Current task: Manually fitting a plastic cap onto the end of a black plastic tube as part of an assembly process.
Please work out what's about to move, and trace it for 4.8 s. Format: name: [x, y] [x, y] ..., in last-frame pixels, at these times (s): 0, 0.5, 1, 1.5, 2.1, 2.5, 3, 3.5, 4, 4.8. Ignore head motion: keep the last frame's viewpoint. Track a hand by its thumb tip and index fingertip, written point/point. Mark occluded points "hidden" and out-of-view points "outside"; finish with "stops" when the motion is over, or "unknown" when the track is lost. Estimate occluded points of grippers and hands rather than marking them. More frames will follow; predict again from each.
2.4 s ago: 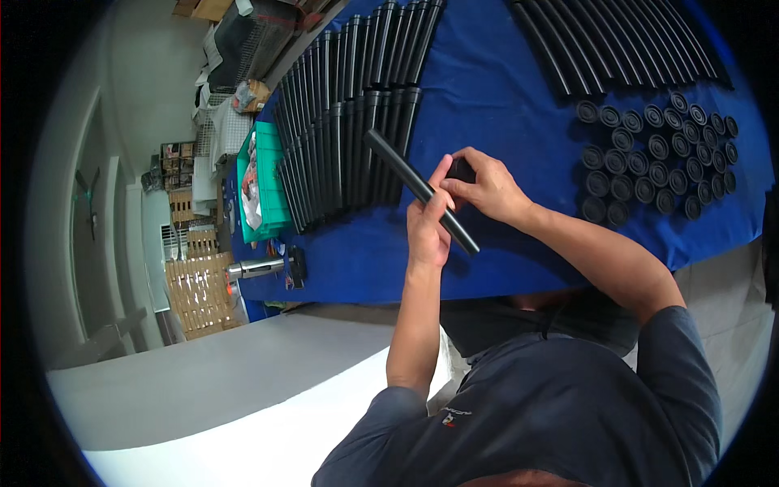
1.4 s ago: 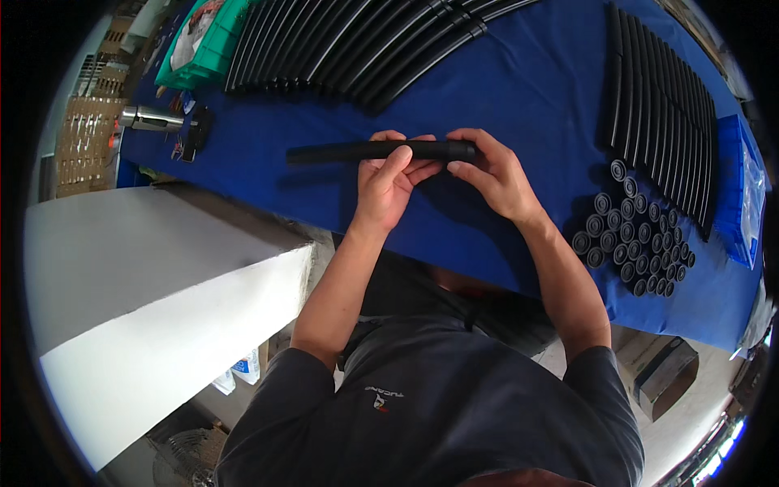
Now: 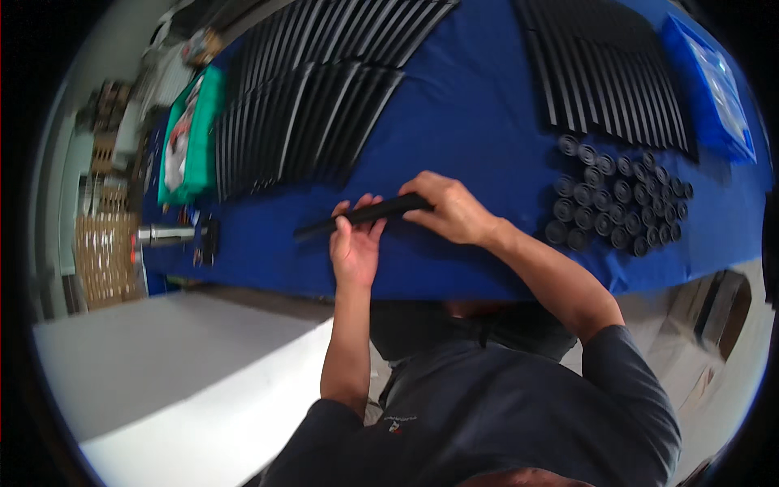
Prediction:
left hand: [336, 220]/[346, 201] [333, 224]/[341, 210] [333, 223]/[341, 207] [333, 226]/[340, 210] [349, 223]/[350, 209] stops
right hand: [410, 216]/[406, 193] [400, 222]/[404, 206] [396, 220]/[399, 199] [396, 222]/[397, 200] [404, 219]/[407, 207] [407, 221]/[408, 208] [406, 219]/[407, 198] [408, 221]/[406, 203] [404, 220]/[405, 210] [404, 226]/[406, 213]

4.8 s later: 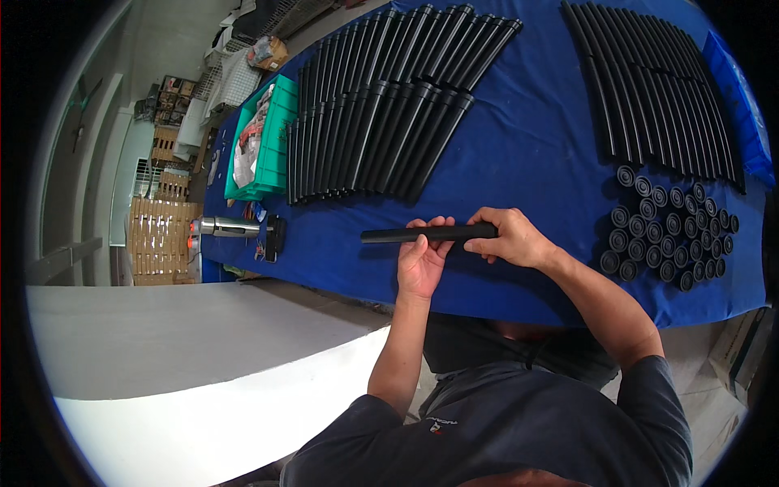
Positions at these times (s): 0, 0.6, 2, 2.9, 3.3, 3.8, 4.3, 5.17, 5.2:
left hand: [422, 236]/[422, 222] [424, 236]/[425, 219] [401, 231]/[414, 218] [398, 231]/[415, 219] [399, 229]/[414, 216] [399, 229]/[414, 217] [400, 229]/[413, 217] [420, 234]/[422, 218] [420, 234]/[422, 218]
right hand: [469, 244]/[472, 232] [472, 242]/[471, 223] [463, 245]/[462, 223] [463, 244]/[462, 222] [462, 240]/[464, 220] [464, 239]/[468, 219] [460, 245]/[464, 217] [471, 231]/[472, 219] [471, 230]/[472, 219]

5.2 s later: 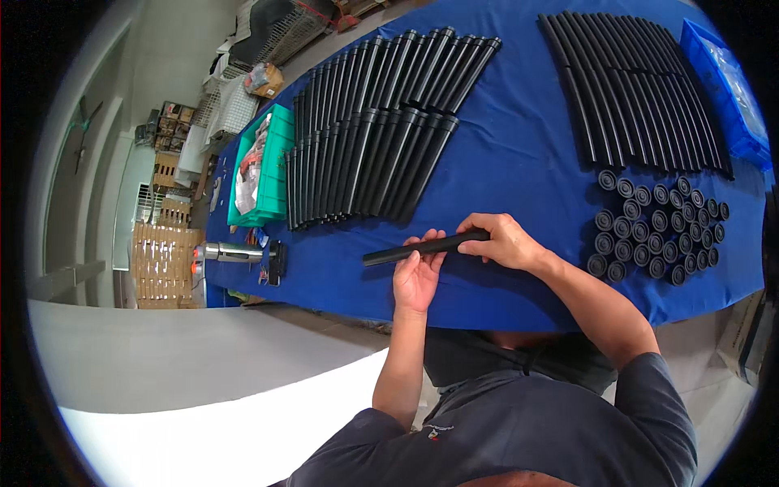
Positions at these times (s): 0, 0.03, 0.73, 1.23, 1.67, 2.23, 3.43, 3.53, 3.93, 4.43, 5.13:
black plastic tube: [421, 247] [421, 247] [423, 248] [377, 145] [371, 53] [371, 70] hidden hidden hidden hidden hidden
round black plastic cap: [481, 235] [481, 235] [482, 234] [406, 104] [385, 21] [383, 41] hidden hidden hidden hidden hidden
left hand: [415, 252]/[416, 237] [415, 252]/[417, 236] [430, 258]/[429, 235] [381, 162]/[371, 144] [378, 56]/[362, 48] [380, 71]/[366, 63] [601, 194]/[623, 177] [600, 192]/[622, 177] [601, 193]/[620, 179] [602, 200]/[617, 180] [606, 143]/[610, 127]
right hand: [462, 246]/[464, 235] [462, 245]/[463, 235] [463, 241]/[461, 235] [454, 244]/[467, 200] [460, 254]/[462, 220] [460, 256]/[460, 227] [447, 254]/[449, 250] [449, 255]/[451, 249] [448, 258]/[448, 247] [449, 254]/[448, 245] [444, 251]/[434, 237]

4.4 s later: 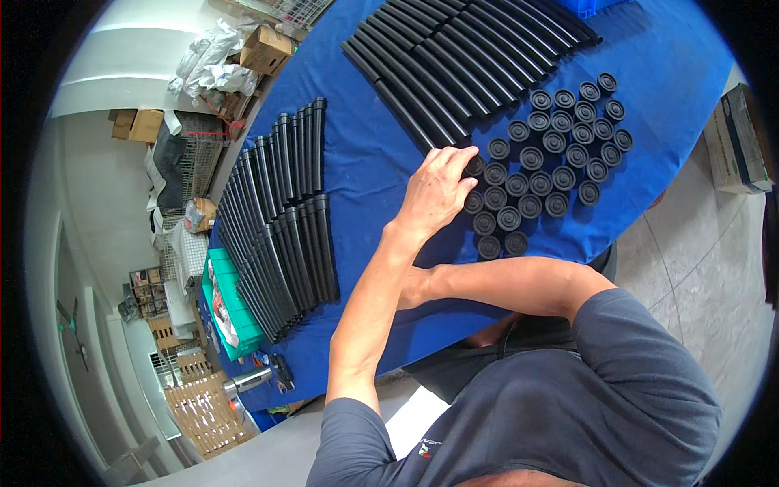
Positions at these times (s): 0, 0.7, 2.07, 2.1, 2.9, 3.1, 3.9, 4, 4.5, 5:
black plastic tube: [404, 117] [400, 117] [392, 125] [392, 126] [380, 142] [377, 145] [363, 179] [361, 192] [358, 289] [353, 304]
bunch of black plastic tubes: [432, 106] [428, 105] [419, 112] [419, 112] [403, 127] [401, 131] [382, 163] [379, 177] [374, 274] [372, 288]
left hand: [471, 179]/[473, 151] [449, 122]/[445, 103] [459, 128]/[444, 108] [458, 126]/[443, 107] [443, 131]/[418, 112] [428, 136]/[411, 113] [418, 174]/[406, 152] [414, 191]/[404, 168] [423, 292]/[400, 269] [370, 270]/[351, 249]
right hand: [377, 308]/[373, 300] [376, 305]/[364, 298] [380, 308]/[367, 302] [380, 308]/[368, 302] [380, 305]/[370, 297] [382, 304]/[368, 296] [407, 341]/[421, 332] [417, 345]/[427, 337] [411, 338]/[419, 340] [404, 350]/[420, 344]

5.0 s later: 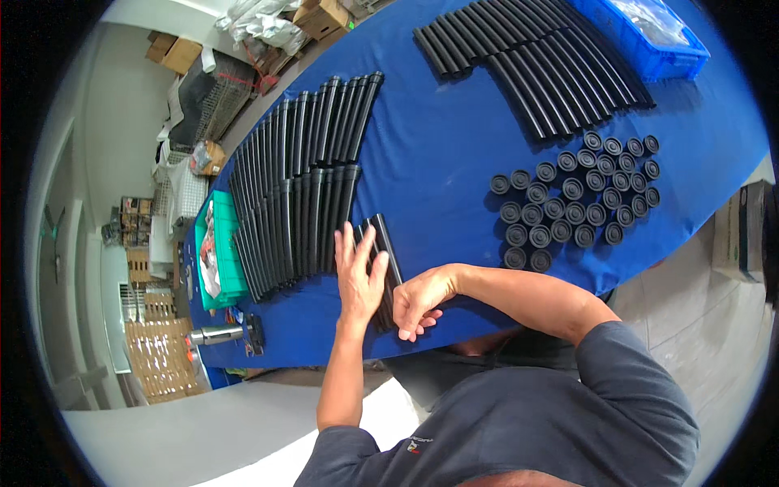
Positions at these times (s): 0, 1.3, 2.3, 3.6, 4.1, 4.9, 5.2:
black plastic tube: [362, 281] hidden [352, 284] [368, 273] [383, 236] [379, 234] [377, 233]
bunch of black plastic tubes: [386, 270] hidden [372, 267] [384, 272] [405, 238] stops
bunch of black plastic tubes: [439, 50] [425, 57] [417, 168] [425, 247] [447, 217] [439, 230] [439, 230]
round black plastic cap: [515, 258] [515, 258] [515, 258] [515, 258] [515, 258] [515, 254] [495, 280]
left hand: [385, 253]/[370, 227] [464, 74]/[438, 53] [455, 208]/[446, 185] [391, 290]/[370, 273] [405, 245]/[382, 230] [379, 256]/[377, 244] [389, 254]/[375, 240]
right hand: [401, 340]/[416, 338] [389, 349]/[407, 344] [432, 363]/[430, 361] [441, 260]/[439, 224] [459, 217]/[461, 190] [527, 259]/[508, 236] [502, 285]/[492, 253]

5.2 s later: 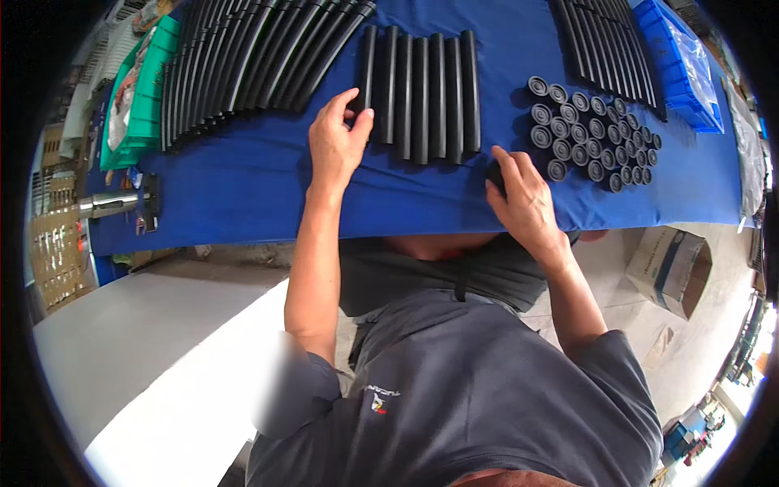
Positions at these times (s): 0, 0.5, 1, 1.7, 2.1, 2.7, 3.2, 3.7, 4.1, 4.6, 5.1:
black plastic tube: [365, 83] [342, 148] [387, 215] [393, 193] [348, 181] [377, 194] [384, 189] [368, 172] [372, 173] stops
round black plastic cap: [497, 175] [497, 172] [497, 172] [497, 172] [497, 172] [497, 172] [497, 172] [493, 174] [461, 186] [460, 193] [461, 194]
left hand: [368, 111]/[355, 92] [353, 191]/[357, 149] [371, 202]/[358, 184] [369, 205]/[373, 178] [355, 202]/[354, 171] [323, 183]/[340, 183] [356, 194]/[372, 165] [375, 176]/[379, 154] [405, 183]/[392, 158] [413, 184]/[397, 161] [420, 185]/[398, 164]
right hand: [494, 185]/[499, 147] [459, 253]/[458, 214] [400, 239]/[381, 195] [403, 212]/[390, 184] [398, 222]/[390, 175] [411, 220]/[392, 180] [413, 215]/[400, 177] [485, 185]/[494, 147] [453, 202]/[459, 171] [449, 204]/[449, 174] [450, 205]/[453, 177]

